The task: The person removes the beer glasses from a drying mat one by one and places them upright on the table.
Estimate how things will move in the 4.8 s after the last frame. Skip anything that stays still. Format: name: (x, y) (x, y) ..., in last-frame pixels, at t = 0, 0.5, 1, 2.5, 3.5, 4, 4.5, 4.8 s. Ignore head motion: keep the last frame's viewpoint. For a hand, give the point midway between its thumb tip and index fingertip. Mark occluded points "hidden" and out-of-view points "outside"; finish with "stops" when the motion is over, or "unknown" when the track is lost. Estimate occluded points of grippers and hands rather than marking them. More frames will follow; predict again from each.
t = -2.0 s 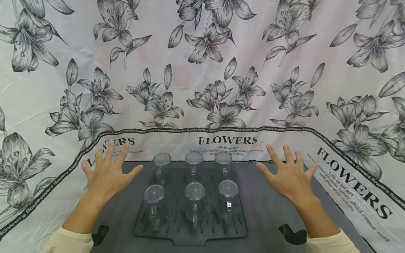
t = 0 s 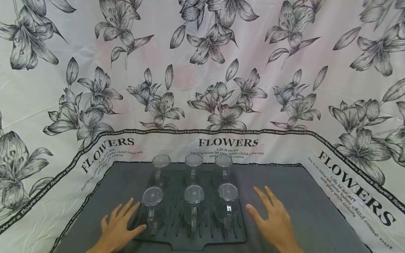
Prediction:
clear beer glass with handle: (227, 202) (227, 202) (227, 202) (227, 202) (233, 197) (242, 194) (247, 193) (249, 191)
right hand: (253, 194) (250, 200) (245, 204) (231, 214) (237, 210) (245, 204) (247, 206) (248, 206)

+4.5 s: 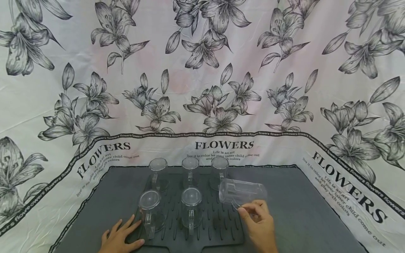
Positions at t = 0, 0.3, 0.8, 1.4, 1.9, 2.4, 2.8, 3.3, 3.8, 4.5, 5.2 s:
clear beer glass with handle: (243, 193) (245, 192) (246, 190) (247, 188) (244, 189) (240, 192) (233, 193) (226, 189) (224, 183) (227, 185) (242, 181)
left hand: (148, 228) (147, 228) (144, 229) (134, 196) (185, 186) (212, 186) (214, 190) (209, 189) (209, 189) (209, 195) (192, 191)
right hand: (243, 206) (244, 207) (245, 208) (244, 209) (241, 213) (238, 217) (233, 221) (245, 204) (248, 199) (249, 205) (254, 201)

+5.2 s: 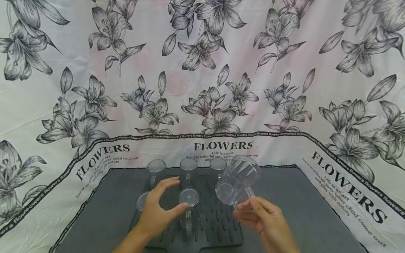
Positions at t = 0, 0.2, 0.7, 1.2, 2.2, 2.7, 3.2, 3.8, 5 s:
clear beer glass with handle: (237, 181) (243, 179) (254, 176) (261, 171) (260, 169) (257, 171) (255, 175) stops
left hand: (188, 192) (172, 190) (142, 198) (136, 212) (146, 233) stops
right hand: (249, 201) (254, 199) (262, 192) (267, 185) (266, 181) (263, 180) (261, 182) (260, 183) (269, 177)

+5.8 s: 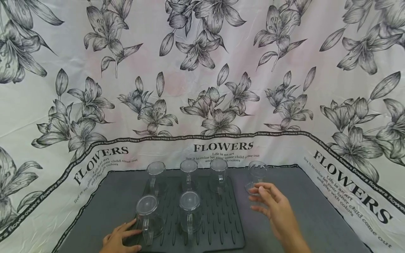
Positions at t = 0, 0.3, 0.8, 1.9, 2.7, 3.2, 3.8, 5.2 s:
clear beer glass with handle: (190, 210) (190, 210) (190, 210) (190, 210) (190, 210) (190, 211) (195, 208) (229, 193)
right hand: (259, 185) (246, 192) (229, 202) (199, 223) (193, 227) (190, 226) (199, 223) (230, 211)

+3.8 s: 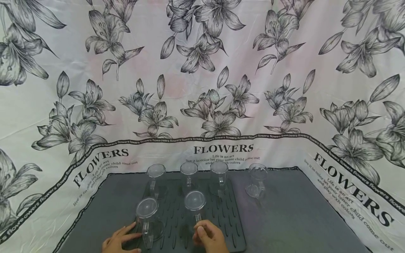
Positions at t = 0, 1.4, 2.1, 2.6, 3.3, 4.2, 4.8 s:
clear beer glass with handle: (196, 210) (230, 195) (231, 197) (230, 197) (231, 197) (222, 200) (216, 197)
left hand: (146, 240) (147, 240) (146, 240) (142, 237) (149, 195) (206, 196) (200, 196)
right hand: (199, 225) (230, 213) (227, 217) (224, 218) (225, 219) (218, 227) (241, 206)

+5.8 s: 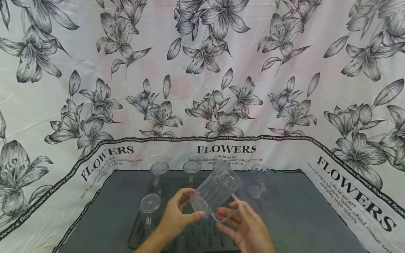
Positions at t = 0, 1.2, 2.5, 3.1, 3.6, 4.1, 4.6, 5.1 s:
clear beer glass with handle: (215, 193) (260, 176) (294, 170) (293, 170) (294, 175) (290, 179) (285, 185) (284, 186)
left hand: (203, 200) (157, 187) (148, 226) (147, 234) stops
right hand: (238, 203) (271, 193) (299, 181) (298, 180) (300, 183) (295, 187) (293, 192) (291, 192)

